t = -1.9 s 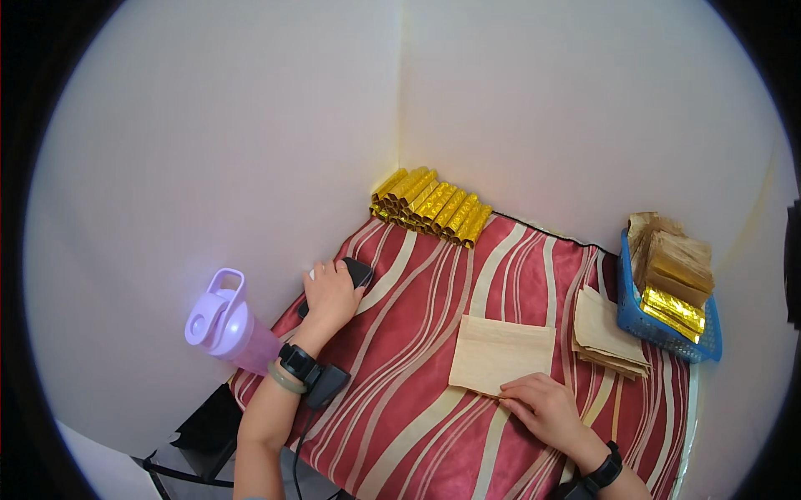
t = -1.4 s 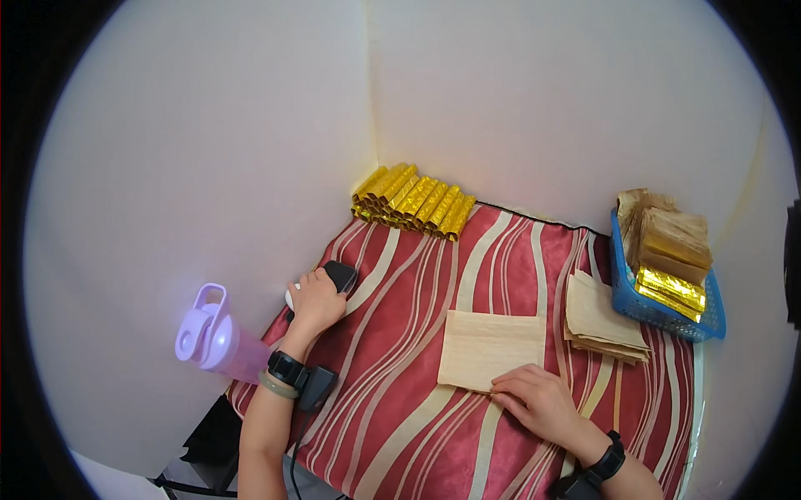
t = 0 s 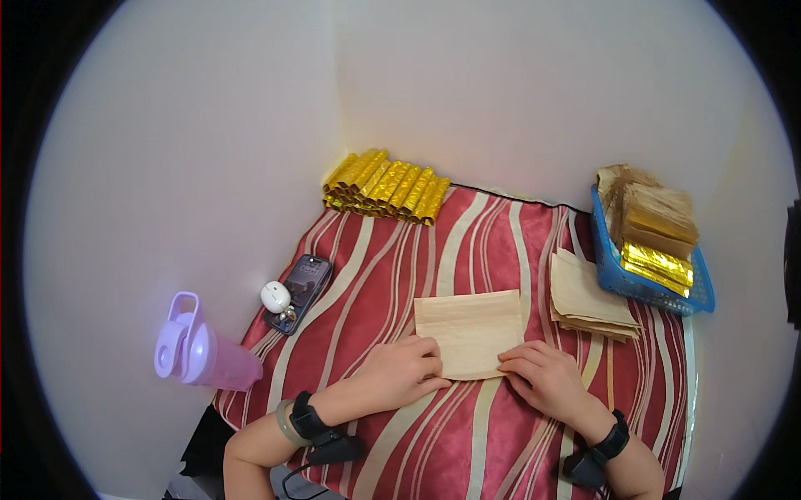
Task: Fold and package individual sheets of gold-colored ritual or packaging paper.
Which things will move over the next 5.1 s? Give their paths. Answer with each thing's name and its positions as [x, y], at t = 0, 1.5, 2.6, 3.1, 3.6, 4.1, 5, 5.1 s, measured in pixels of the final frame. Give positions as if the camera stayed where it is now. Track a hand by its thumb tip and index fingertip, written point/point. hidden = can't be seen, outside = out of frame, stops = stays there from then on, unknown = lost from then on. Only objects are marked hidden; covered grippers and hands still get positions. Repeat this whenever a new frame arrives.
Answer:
gold foil paper sheet with tan backing: [469, 334] [482, 345] [469, 391] [479, 393] [474, 383] [473, 382] [460, 366] [461, 371]
left hand: [442, 382]/[435, 373] [421, 357]/[432, 344] [432, 374]/[446, 368] [441, 419]/[443, 404] [450, 434]/[448, 412] [448, 410]/[457, 392] [415, 372]/[429, 369] [415, 374]/[429, 371]
right hand: [510, 377]/[507, 370] [497, 424]/[485, 412] [493, 398]/[500, 346] [513, 418]/[509, 370] [510, 407]/[509, 375] [509, 388]/[513, 373] [500, 404]/[502, 384] [499, 410]/[499, 391]

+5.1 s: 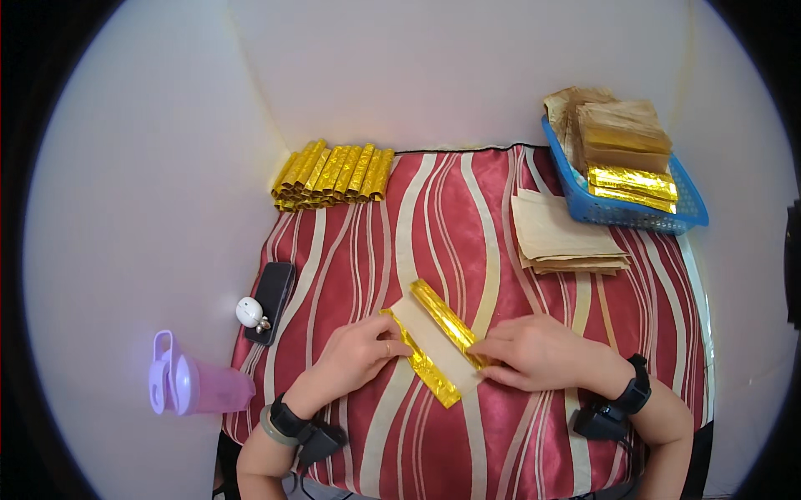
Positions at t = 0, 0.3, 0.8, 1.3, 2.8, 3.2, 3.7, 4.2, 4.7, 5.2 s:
gold foil paper sheet with tan backing: [437, 344] [449, 361] [452, 351] [453, 345] [451, 346] [450, 345] [448, 341] [493, 357] [483, 395] [464, 370]
left hand: [396, 356]/[408, 350] [403, 366]/[416, 363] [416, 357]/[419, 343] [432, 378]/[423, 334] [441, 419]/[430, 394] [440, 413]/[436, 393] [433, 401]/[445, 396] [426, 377]/[442, 355] [434, 378]/[452, 352] [423, 343]/[436, 330]
right hand: [489, 376]/[485, 356] [490, 386]/[476, 373] [485, 359]/[477, 336] [484, 362]/[472, 307] [494, 403]/[490, 372] [493, 400]/[493, 375] [492, 382]/[487, 372] [471, 418]/[454, 399] [489, 361]/[461, 342] [483, 340]/[462, 320]

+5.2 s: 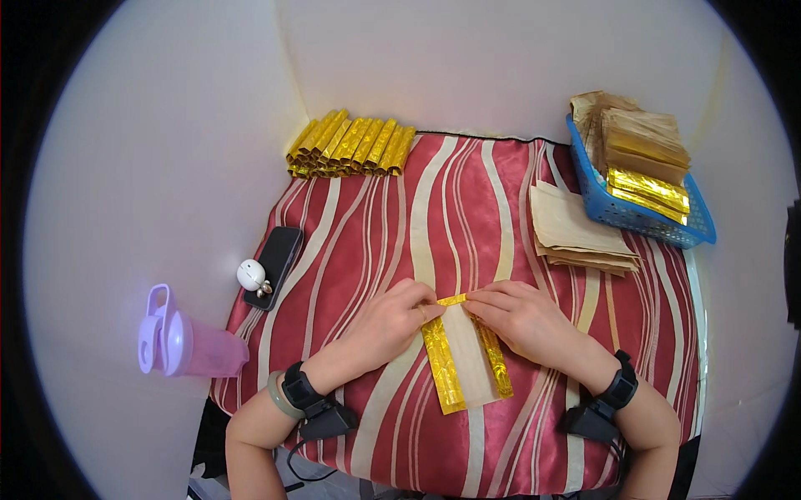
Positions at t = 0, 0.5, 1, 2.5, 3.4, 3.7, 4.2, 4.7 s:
gold foil paper sheet with tan backing: [467, 354] [467, 353] [463, 353] [458, 335] [455, 298] stops
left hand: [428, 322]/[444, 310] [435, 369]/[440, 335] [443, 408]/[438, 376] [447, 404]/[463, 390] [418, 353]/[420, 341] [414, 342]/[417, 336] [420, 335]/[409, 330] [422, 335]/[411, 330]
right hand: [490, 325]/[470, 303] [505, 378]/[472, 311] [507, 391]/[483, 344] [486, 385]/[484, 316] [517, 316]/[520, 304] [518, 317]/[521, 307] [512, 321]/[514, 309] [506, 318]/[515, 310]

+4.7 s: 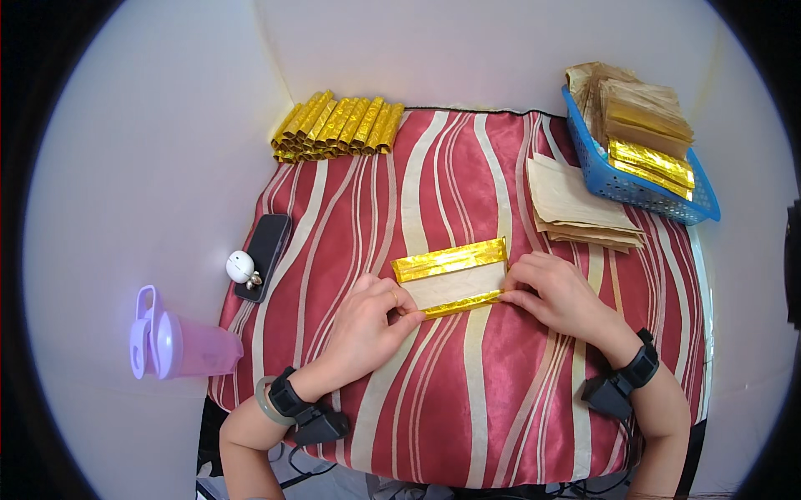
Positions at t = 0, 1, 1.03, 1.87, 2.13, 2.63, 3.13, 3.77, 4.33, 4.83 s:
gold foil paper sheet with tan backing: [452, 280] [456, 280] [456, 280] [455, 279] [455, 280] [451, 278] [451, 277] [455, 278] [455, 268] [454, 263]
left hand: [419, 319]/[408, 315] [415, 316]/[402, 313] [415, 316]/[402, 313] [413, 340]/[439, 316] [404, 345]/[414, 322] [408, 320]/[411, 312] [404, 318]/[407, 307] [409, 316]/[409, 306] [402, 284]/[401, 280] [407, 262]/[403, 257]
right hand: [506, 299]/[516, 290] [515, 292]/[518, 282] [516, 292]/[519, 282] [522, 325]/[512, 291] [526, 325]/[523, 306] [520, 305]/[519, 299] [513, 294]/[510, 278] [514, 296]/[509, 275] [510, 280]/[507, 258] [503, 257]/[506, 253]

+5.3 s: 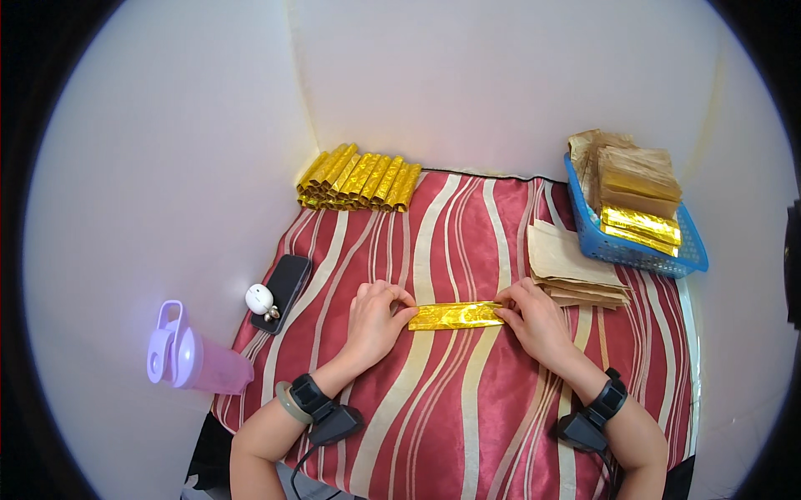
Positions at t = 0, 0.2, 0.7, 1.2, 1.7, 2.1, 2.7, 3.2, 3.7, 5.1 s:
gold foil paper sheet with tan backing: [456, 315] [456, 317] [460, 327] [460, 352] [459, 353] [458, 353] [457, 353] [454, 353] [453, 353] [446, 358]
left hand: [411, 311]/[406, 305] [412, 315]/[408, 305] [406, 342]/[416, 335] [425, 388]/[429, 378] [425, 372]/[457, 365] [421, 374]/[457, 365] [425, 388]/[455, 367] [428, 387]/[456, 372] [424, 389]/[452, 373] [399, 403]/[428, 387]
right hand: [500, 311]/[503, 299] [500, 312]/[502, 301] [520, 327]/[513, 317] [514, 356]/[504, 345] [513, 351]/[508, 343] [513, 352]/[506, 343] [507, 362]/[491, 349] [506, 363]/[493, 346] [475, 402]/[476, 329] [469, 412]/[481, 328]

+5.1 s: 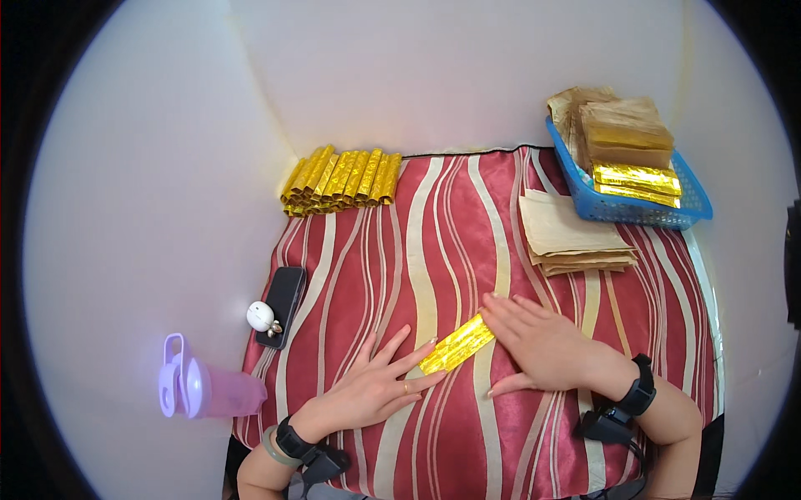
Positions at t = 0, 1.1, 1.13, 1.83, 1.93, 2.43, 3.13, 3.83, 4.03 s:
gold foil paper sheet with tan backing: [456, 346] [469, 336] [469, 337] [460, 342] [462, 343] [460, 350] [470, 342] [465, 339] [461, 340]
left hand: [415, 399]/[441, 379] [450, 387]/[471, 333] [449, 389]/[468, 334] [431, 410]/[451, 361] [428, 412]/[449, 363] [427, 389]/[433, 364] [424, 356]/[426, 344] [427, 377]/[436, 366] [425, 377]/[432, 367]
right hand: [486, 400]/[486, 310] [484, 398]/[469, 325] [484, 398]/[469, 325] [476, 407]/[472, 322] [485, 397]/[482, 313] [500, 395]/[497, 321] [515, 347]/[518, 340] [510, 349]/[513, 338] [509, 352]/[515, 340]

